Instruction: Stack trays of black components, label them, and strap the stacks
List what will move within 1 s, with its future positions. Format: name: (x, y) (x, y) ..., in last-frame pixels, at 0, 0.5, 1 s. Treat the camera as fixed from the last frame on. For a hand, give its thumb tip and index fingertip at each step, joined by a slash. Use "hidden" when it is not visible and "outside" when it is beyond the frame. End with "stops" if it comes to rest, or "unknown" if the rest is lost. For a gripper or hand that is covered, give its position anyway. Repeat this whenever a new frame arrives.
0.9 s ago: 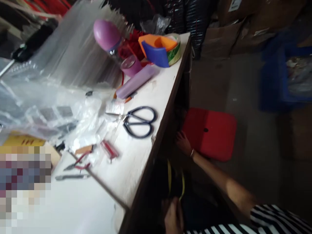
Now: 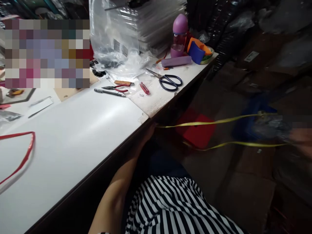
yellow strap: (229, 120) (212, 122) (202, 124)

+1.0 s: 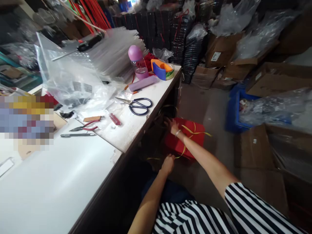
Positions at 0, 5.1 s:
left hand: (173, 158)/(175, 161) (162, 188)/(168, 182)

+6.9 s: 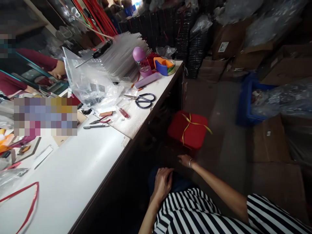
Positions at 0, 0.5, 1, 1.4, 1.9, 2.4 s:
left hand: (171, 173)/(175, 171) (169, 172)/(173, 170) (171, 170)/(174, 168) (174, 173)/(177, 172) outside unknown
right hand: (178, 157)/(179, 155) (189, 129)/(190, 127) (204, 129)/(204, 125) (207, 127)/(207, 126) unknown

